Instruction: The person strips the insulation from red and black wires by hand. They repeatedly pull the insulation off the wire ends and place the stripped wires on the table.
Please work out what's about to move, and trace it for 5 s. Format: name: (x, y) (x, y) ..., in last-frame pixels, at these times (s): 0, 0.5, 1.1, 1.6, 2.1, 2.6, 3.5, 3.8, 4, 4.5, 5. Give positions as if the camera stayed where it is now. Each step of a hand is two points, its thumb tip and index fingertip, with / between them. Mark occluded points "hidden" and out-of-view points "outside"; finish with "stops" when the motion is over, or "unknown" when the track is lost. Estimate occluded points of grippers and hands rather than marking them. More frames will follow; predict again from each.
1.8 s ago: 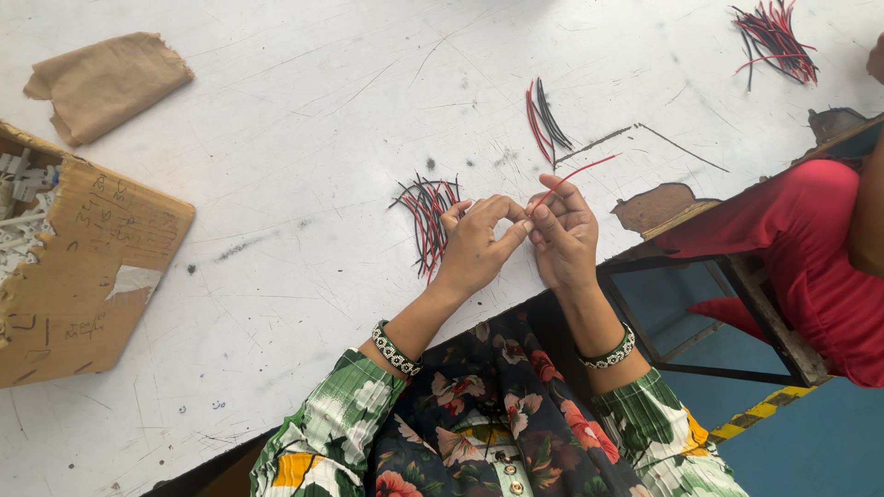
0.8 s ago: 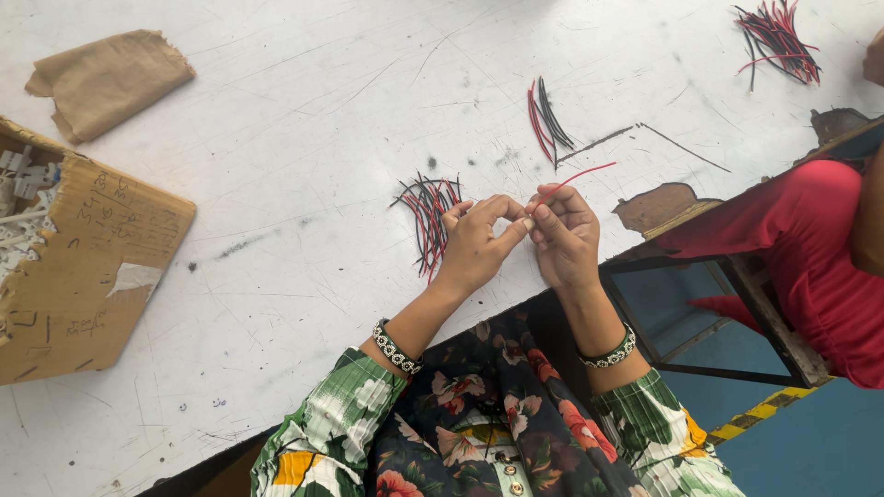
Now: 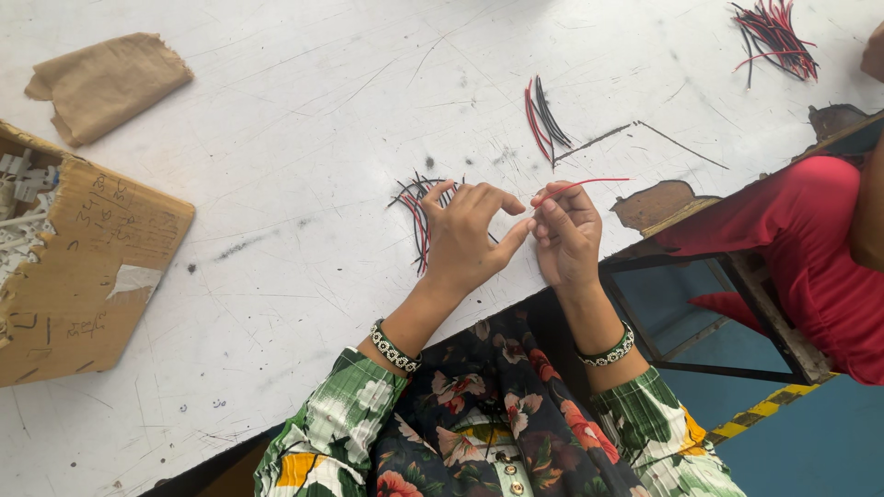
short red wire: (580, 182) (582, 198) (603, 179) (593, 98) (535, 113) (535, 113) hidden hidden hidden hidden hidden
short black wire: hidden hidden hidden hidden hidden hidden (505, 212) (503, 210) (516, 203) (532, 203) (550, 202)
left hand: (530, 224)/(518, 212) (523, 216)/(515, 217) (518, 205)/(513, 209) (502, 186)/(499, 186) (482, 166)/(479, 167) (485, 176)/(479, 175) (483, 199)/(487, 199) (481, 199)/(480, 194) (483, 185)/(484, 186) (514, 198)/(518, 197) (513, 193)/(510, 188)
right hand: (550, 201)/(551, 190) (543, 205)/(545, 198) (577, 182)/(574, 167) (594, 116)/(599, 98) (504, 194)/(507, 178) (504, 218)/(510, 212) (515, 219)/(520, 215) (517, 219)/(522, 214) (529, 207)/(530, 194) (545, 211)/(536, 200) (550, 211)/(547, 203)

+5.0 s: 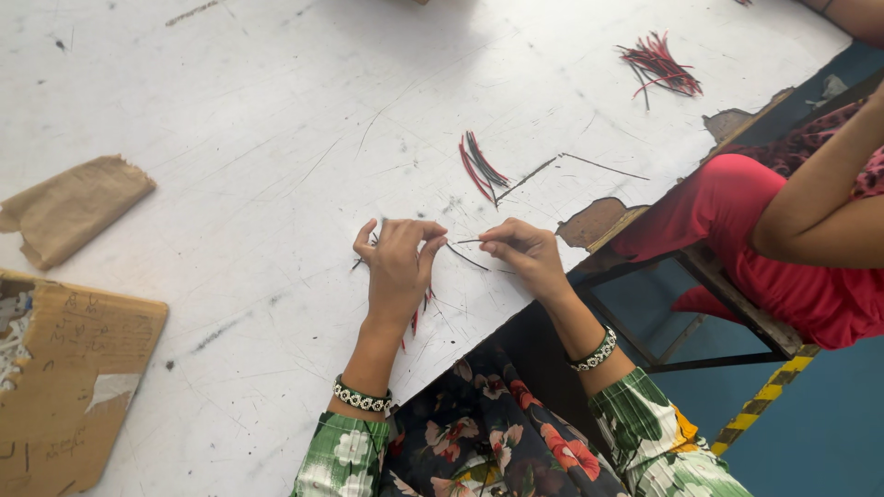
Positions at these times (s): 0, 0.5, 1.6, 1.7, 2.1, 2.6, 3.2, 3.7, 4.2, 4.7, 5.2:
short black wire: (483, 240) (488, 232) (468, 295) (472, 301) (463, 284) (468, 290) (465, 309) stops
left hand: (446, 239)/(442, 235) (452, 246)/(445, 240) (451, 251)/(459, 261) (453, 251)/(459, 261) (449, 247)/(457, 256) (450, 249)/(457, 260) (456, 255)/(460, 271) (452, 252)/(458, 267) (448, 248)/(456, 260) (450, 251)/(454, 265) (446, 244)/(453, 255)
right hand: (486, 247)/(482, 241) (486, 238)/(483, 231) (462, 291)/(470, 293) (460, 291)/(473, 291) (466, 282)/(463, 287) (466, 280)/(469, 285) (462, 292)/(467, 293) (460, 291)/(472, 291) (465, 281)/(454, 285) (461, 286)/(467, 286) (459, 281)/(470, 282)

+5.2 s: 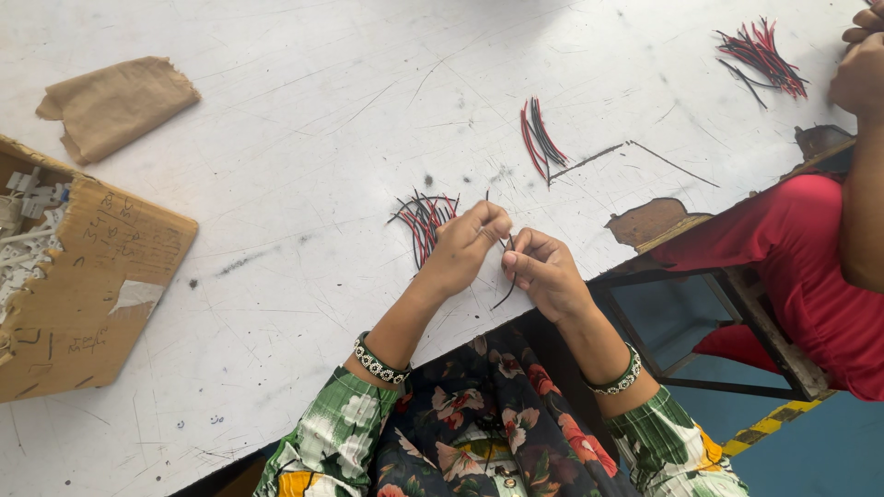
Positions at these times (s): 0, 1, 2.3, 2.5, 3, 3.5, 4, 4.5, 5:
short black wire: (511, 282) (517, 277) (516, 289) (520, 279) (518, 275) (589, 232) (577, 230) (569, 209) (569, 213)
left hand: (506, 215)/(507, 228) (516, 230)/(514, 239) (512, 226)/(510, 234) (505, 217)/(506, 228) (507, 219)/(506, 228) (502, 208)/(501, 216) (530, 247)/(519, 240) stops
right hand: (509, 257)/(519, 260) (516, 264)/(523, 269) (510, 284)/(518, 279) (526, 263)/(504, 273) (517, 279)/(528, 283) (590, 225)/(584, 232) (581, 223)/(579, 232) (545, 233)/(550, 229) (544, 229)/(542, 216)

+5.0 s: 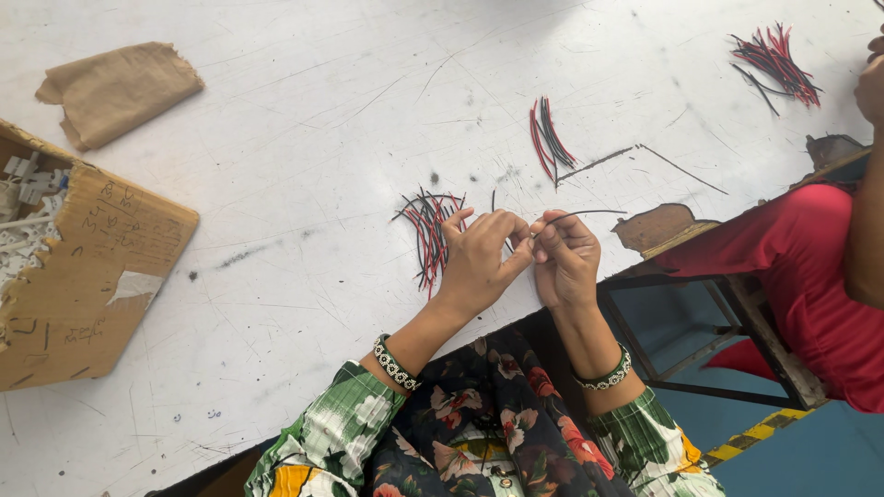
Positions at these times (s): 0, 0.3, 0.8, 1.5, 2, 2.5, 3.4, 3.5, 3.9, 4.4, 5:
short black wire: (576, 213) (575, 210) (567, 209) (576, 214) (566, 217) (568, 208) (579, 202) (576, 199) (590, 132) (566, 116) (574, 123)
short black wire: (493, 204) (493, 204) (493, 204) (493, 204) (493, 204) (493, 204) (493, 204) (493, 204) (493, 204) (493, 204) (495, 234)
left hand: (531, 243)/(526, 239) (532, 242)/(523, 240) (528, 240)/(521, 238) (527, 242)/(523, 239) (530, 240)/(523, 238) (528, 240)/(524, 237) (531, 243)/(527, 242) (530, 242)/(528, 243) (532, 224)/(527, 228) (518, 208)/(519, 211) (492, 192)/(493, 192)
right hand: (550, 228)/(549, 214) (546, 225)/(551, 216) (550, 224)/(550, 210) (552, 220)/(553, 200) (551, 221)/(552, 195) (557, 218)/(556, 204) (560, 216)/(552, 214) (561, 215)/(552, 212) (595, 158)/(603, 148) (571, 129)/(579, 131) (517, 227)/(521, 228)

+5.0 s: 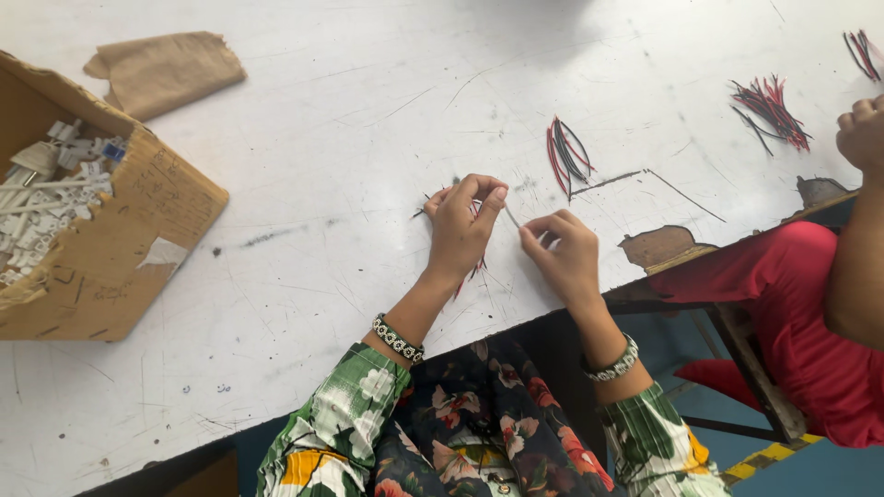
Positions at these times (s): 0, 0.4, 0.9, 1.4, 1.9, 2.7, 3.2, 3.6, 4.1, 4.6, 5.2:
short black wire: (512, 218) (523, 225) (534, 226) (562, 264) (543, 269) (536, 263) (535, 250) (527, 259) (530, 261) (528, 258) (580, 220)
left hand: (505, 191)/(505, 192) (512, 198)/(508, 201) (513, 204)/(510, 208) (538, 222)/(536, 226) (527, 228)/(526, 232) (532, 222)/(530, 228) (525, 213)/(524, 217) (527, 216)/(525, 223) (525, 214)/(523, 219) (525, 212)/(523, 218) (531, 230)/(523, 235)
right hand: (523, 228)/(527, 230) (529, 241)/(535, 239) (526, 247)/(531, 244) (529, 246)/(521, 250) (532, 250)/(541, 259) (541, 246)/(532, 251) (544, 239)/(529, 251) (536, 252)/(532, 259) (548, 245)/(518, 249) (533, 255)/(534, 263) (597, 217)/(593, 224)

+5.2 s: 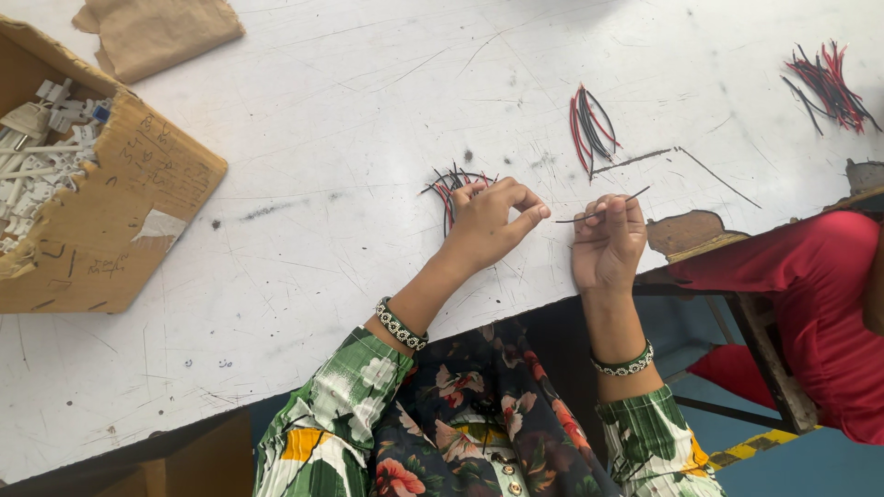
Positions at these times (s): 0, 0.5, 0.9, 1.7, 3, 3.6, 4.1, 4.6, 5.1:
short black wire: (604, 210) (601, 208) (611, 201) (609, 183) (585, 178) (591, 189) (602, 180) (613, 143) (599, 122)
left hand: (547, 213)/(537, 217) (549, 225)/(541, 226) (557, 222)/(550, 220) (556, 221)/(549, 221) (553, 220)/(548, 219) (554, 221)/(547, 221) (552, 213)/(546, 217) (522, 171)/(517, 181) (498, 145)/(497, 157)
right hand: (620, 201)/(614, 207) (609, 209)/(604, 205) (573, 210)/(581, 202) (571, 210)/(576, 186) (566, 207)/(571, 186) (572, 208)/(571, 198) (579, 204)/(582, 185) (614, 169)/(612, 169) (604, 139)/(611, 135)

